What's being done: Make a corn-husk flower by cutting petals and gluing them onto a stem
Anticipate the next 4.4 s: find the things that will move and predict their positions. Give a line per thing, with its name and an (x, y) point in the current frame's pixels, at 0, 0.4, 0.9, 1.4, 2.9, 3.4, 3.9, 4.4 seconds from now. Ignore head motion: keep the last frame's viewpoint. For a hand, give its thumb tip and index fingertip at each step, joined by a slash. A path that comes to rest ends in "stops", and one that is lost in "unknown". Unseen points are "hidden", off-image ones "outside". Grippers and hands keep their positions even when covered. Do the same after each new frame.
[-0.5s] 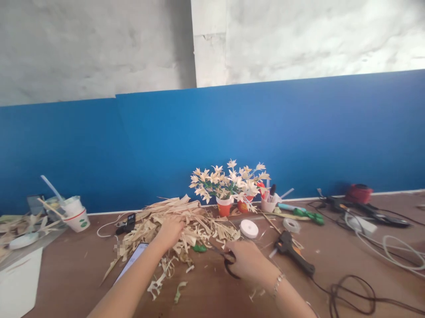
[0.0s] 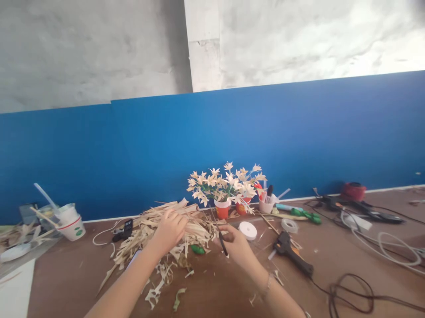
black-handled scissors: (221, 240) (221, 243) (230, 231) (216, 242) (211, 273) (219, 261) (222, 253) (214, 266)
pale corn-husk strip: (194, 229) (201, 242) (209, 223) (188, 238) (186, 253) (198, 261) (204, 258) (202, 260)
left hand: (184, 226)/(187, 225) (191, 240)/(195, 240) (173, 228)/(174, 211) (199, 239)/(197, 241) (191, 244)/(187, 247) (207, 251)/(205, 259) (210, 255)/(209, 257) (208, 251)/(205, 270)
right hand: (216, 241)/(216, 233) (216, 244)/(218, 236) (225, 230)/(229, 222) (208, 244)/(214, 235) (198, 276)/(206, 274) (206, 267)/(213, 255) (213, 261)/(217, 252) (217, 269)/(211, 256)

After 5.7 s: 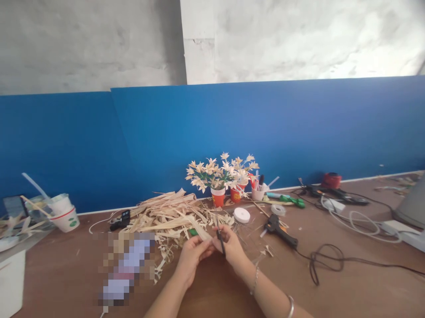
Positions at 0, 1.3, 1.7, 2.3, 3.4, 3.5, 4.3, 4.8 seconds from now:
black-handled scissors: (220, 237) (221, 237) (221, 238) (220, 236) (212, 254) stops
pale corn-husk strip: (204, 235) (203, 235) (204, 237) (203, 236) (192, 232) stops
left hand: (212, 239)/(211, 240) (207, 237)/(206, 237) (210, 241)/(209, 239) (210, 241)/(208, 238) (197, 230)/(196, 232) (198, 230)/(196, 232) (196, 230)/(194, 233) (191, 226)/(191, 232)
right hand: (211, 241)/(214, 232) (210, 240)/(213, 231) (211, 242)/(214, 232) (213, 243)/(214, 231) (201, 257)/(206, 256) stops

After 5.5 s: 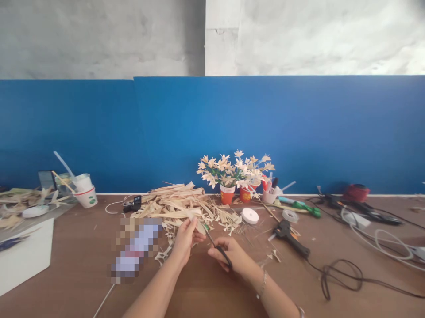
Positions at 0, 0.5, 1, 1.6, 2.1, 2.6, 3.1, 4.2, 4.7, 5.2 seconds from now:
black-handled scissors: (217, 246) (217, 250) (217, 253) (216, 255) (216, 255) (216, 256) (217, 254) (217, 250) (217, 250) (224, 245)
right hand: (207, 251)/(213, 255) (209, 255)/(215, 258) (209, 262)/(215, 264) (209, 264)/(213, 264) (208, 265)/(214, 266) (208, 264)/(214, 266) (208, 262)/(215, 266) (208, 259)/(215, 259) (207, 256)/(214, 256) (216, 253)/(221, 257)

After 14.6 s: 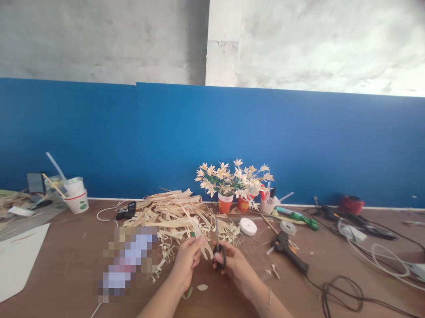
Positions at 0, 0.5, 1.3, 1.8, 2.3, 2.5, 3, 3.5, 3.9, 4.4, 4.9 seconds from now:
black-handled scissors: (218, 247) (227, 244) (227, 242) (212, 263) (214, 260) (218, 256) (227, 245) (226, 247) (227, 246) (216, 259) (216, 260)
pale corn-husk strip: (199, 235) (204, 241) (205, 241) (190, 237) (192, 238) (193, 238) (208, 244) (208, 246) (205, 244) (197, 237) (196, 236)
left hand: (206, 238)/(206, 244) (213, 245)/(210, 249) (207, 240)/(203, 243) (200, 234)/(197, 239) (203, 236)/(201, 241) (204, 238)/(201, 243) (214, 248)/(214, 252) (211, 242)/(211, 246) (214, 243)/(212, 247) (198, 229)/(196, 237) (198, 230)/(195, 236)
right hand: (215, 256)/(213, 245) (217, 251)/(221, 240) (218, 248)/(223, 239) (204, 268)/(208, 267) (203, 262)/(209, 266) (206, 256)/(212, 259) (217, 249)/(221, 243) (215, 251)/(220, 245) (216, 249)/(220, 244) (209, 262)/(211, 262) (207, 265)/(212, 267)

